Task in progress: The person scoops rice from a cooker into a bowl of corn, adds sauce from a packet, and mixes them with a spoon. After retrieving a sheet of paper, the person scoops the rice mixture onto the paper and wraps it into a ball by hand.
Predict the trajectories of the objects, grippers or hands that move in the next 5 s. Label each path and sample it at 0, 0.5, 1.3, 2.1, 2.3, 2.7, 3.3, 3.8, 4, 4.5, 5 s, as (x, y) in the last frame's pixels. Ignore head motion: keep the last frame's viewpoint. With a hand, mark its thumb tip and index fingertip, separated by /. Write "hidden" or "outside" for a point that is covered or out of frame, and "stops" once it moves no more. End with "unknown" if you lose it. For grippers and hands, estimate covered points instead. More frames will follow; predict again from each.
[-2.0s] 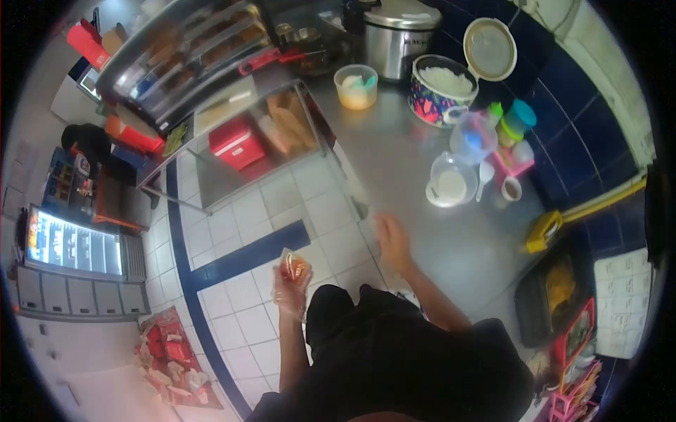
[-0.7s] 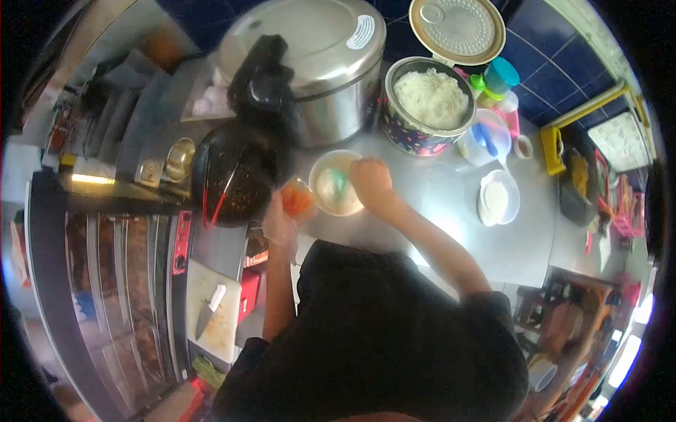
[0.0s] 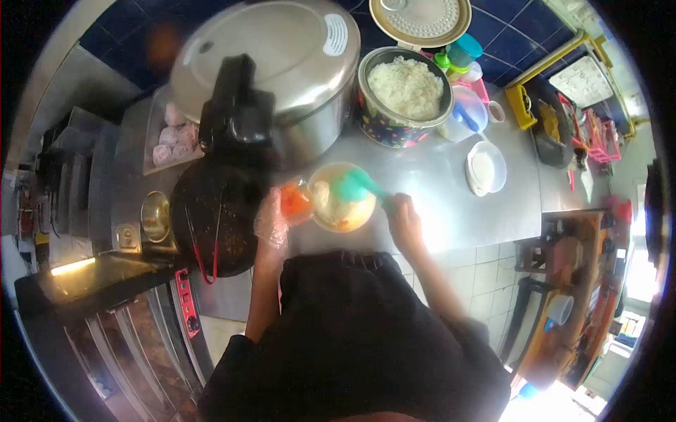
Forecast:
clear sauce packet: (295, 200) (308, 199) (344, 196) (340, 195) (341, 196) (340, 199) (344, 201) (346, 197) (349, 194) (348, 195) (341, 196)
green plastic scoop: (359, 185) (387, 190) (410, 202) stops
left hand: (274, 184)/(291, 181) (286, 182)/(301, 182) (343, 187)/(341, 190) (335, 190)/(334, 187) (336, 191)/(334, 187) (332, 190)/(332, 184) (346, 189)/(343, 184) (349, 196)/(343, 184) (358, 195)/(352, 187) (351, 200)/(341, 192) (347, 205)/(337, 186)
right hand: (383, 206)/(388, 194) (411, 216)/(407, 216) (368, 194)/(370, 180) (355, 191)/(355, 186) (358, 190)/(359, 185) (354, 190)/(353, 183) (356, 185)/(359, 182) (358, 186)/(362, 183) (360, 185)/(362, 183) (361, 183)/(366, 182) (352, 190)/(357, 189)

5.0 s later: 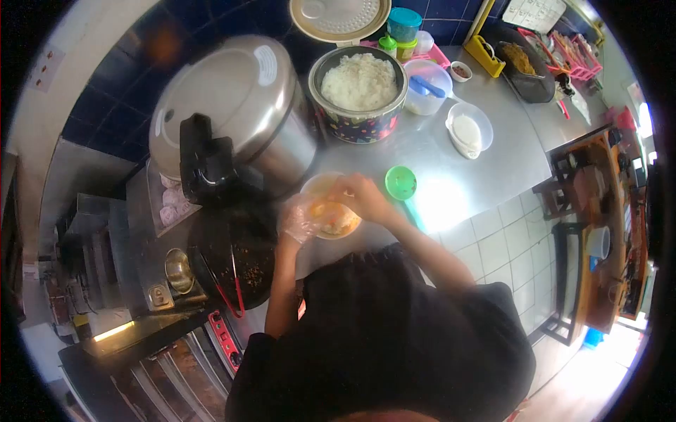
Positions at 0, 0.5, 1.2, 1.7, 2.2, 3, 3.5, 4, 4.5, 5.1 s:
clear sauce packet: (325, 204) (332, 203) (332, 199) (329, 204) (333, 201) (356, 175) (493, 203) (567, 269) (573, 245) (597, 173)
left hand: (334, 211)/(321, 196) (339, 205)/(329, 197) (328, 194)/(323, 190) (321, 199)/(320, 193) (317, 196)/(313, 191) (303, 215)/(300, 210) (423, 195)/(420, 189) (551, 215)/(550, 211) (587, 176)/(585, 175) (574, 127)/(569, 125)
right hand: (331, 195)/(337, 193) (339, 187)/(343, 184) (341, 192)/(342, 187) (340, 197)/(338, 192) (336, 193)/(338, 188) (362, 177)/(359, 177) (502, 206)/(494, 204) (570, 274)/(566, 269) (576, 244)/(571, 245) (599, 172)/(597, 173)

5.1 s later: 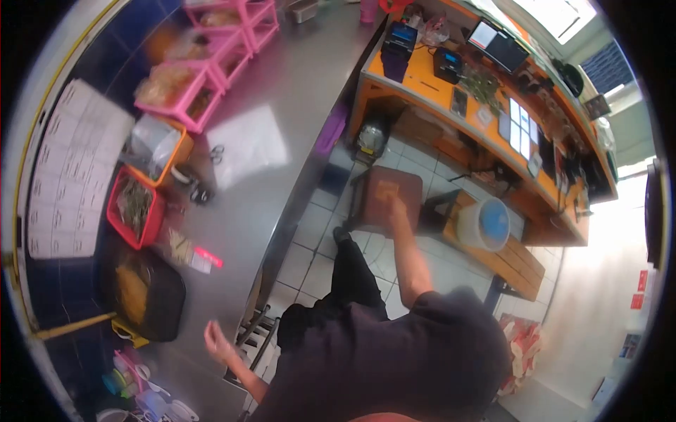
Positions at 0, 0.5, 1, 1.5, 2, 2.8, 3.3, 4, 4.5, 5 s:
left hand: (214, 322)/(211, 320) (278, 388)/(273, 388) (345, 397)/(340, 400) outside/(358, 421) outside outside outside stops
right hand: (388, 188)/(387, 190) (371, 144)/(370, 152) (332, 232)/(333, 234) (299, 329)/(300, 322) outside outside outside outside outside outside

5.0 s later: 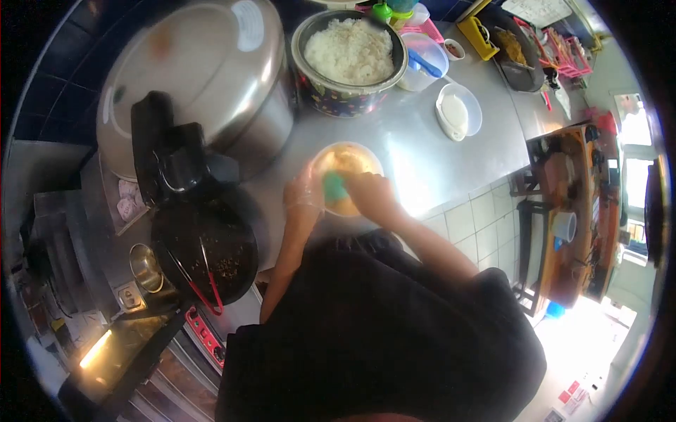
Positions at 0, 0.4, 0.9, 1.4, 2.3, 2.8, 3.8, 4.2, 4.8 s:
green plastic scoop: (335, 186) (340, 171) (339, 184) (352, 196) (332, 185) (347, 198) (342, 177) (342, 177) (341, 184)
clear plastic mixing bowl: (346, 179) (343, 175) (345, 184) (344, 178) (342, 179) (341, 194) (340, 187) stops
left hand: (316, 167)/(312, 157) (316, 170)/(312, 163) (317, 172)/(312, 165) (313, 169)/(311, 163) (314, 172)/(310, 168) (311, 176)/(309, 170) (316, 178)/(313, 175) (320, 180)/(319, 177) (319, 181)/(317, 181)
right hand: (349, 186)/(340, 174) (356, 173)/(353, 156) (352, 179)/(347, 169) (362, 187)/(355, 179) (354, 181)/(344, 174) (358, 186)/(353, 177) (356, 190)/(346, 166) (358, 183)/(345, 163) (362, 189)/(353, 174)

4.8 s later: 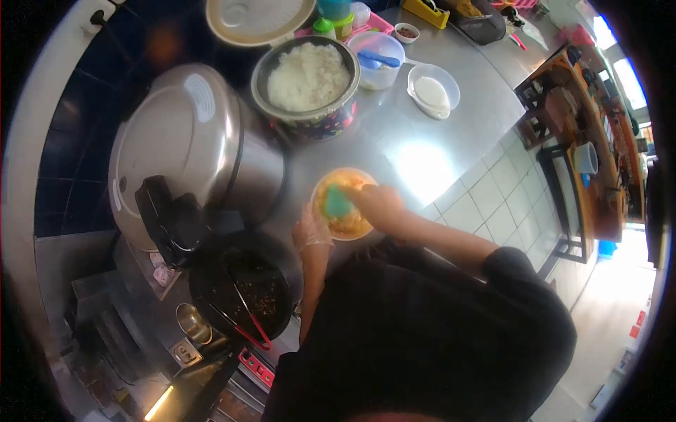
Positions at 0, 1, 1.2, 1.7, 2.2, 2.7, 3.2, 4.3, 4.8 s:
green plastic scoop: (337, 202) (334, 187) (349, 208) (325, 187) (328, 214) (316, 199) (329, 215) (337, 227) (337, 227)
clear plastic mixing bowl: (345, 204) (334, 197) (335, 205) (332, 198) (332, 202) (329, 207) (329, 206) (334, 213) (328, 241)
small rice cooker lid: (260, 18) (260, 18) (260, 18) (260, 18) (260, 18) (260, 18) (260, 18) (260, 18) (258, 3)
left hand: (317, 206)/(317, 205) (308, 197)/(308, 196) (302, 194)/(299, 188) (304, 200)/(300, 197) (303, 194)/(300, 192) (300, 201)/(300, 197) (301, 200)/(299, 195) (303, 207)/(300, 203) (302, 245)/(299, 241)
right hand: (358, 200)/(346, 189) (351, 184)/(341, 171) (359, 192)/(359, 190) (347, 190)/(327, 173) (343, 200)/(341, 197) (333, 192)/(327, 184) (340, 200)/(337, 197) (318, 156)/(313, 151) outside

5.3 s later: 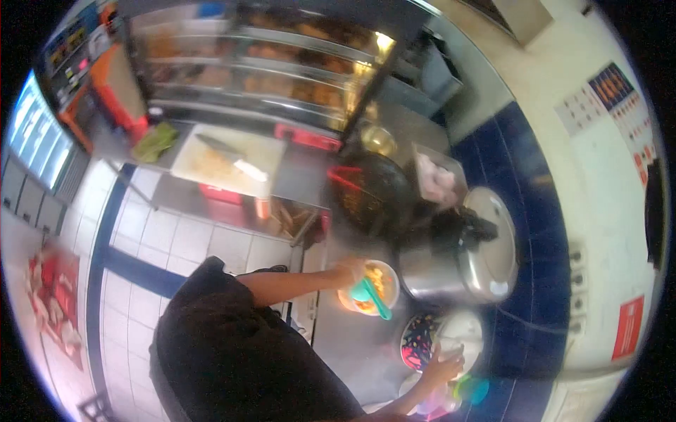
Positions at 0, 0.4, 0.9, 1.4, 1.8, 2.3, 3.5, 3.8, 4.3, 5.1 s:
clear plastic mixing bowl: (369, 288) (362, 289) (314, 285) hidden hidden hidden hidden hidden hidden hidden
left hand: (361, 269)/(361, 265) (368, 272)/(370, 264) (194, 263)/(199, 253) (80, 241)/(81, 240) (69, 281)/(67, 282) (34, 179)/(30, 174) unknown
right hand: (442, 342)/(468, 343) (446, 340)/(461, 337) (240, 256)/(248, 247) (98, 184)/(100, 181) (68, 112)/(68, 114) (64, 63)/(65, 64) unknown

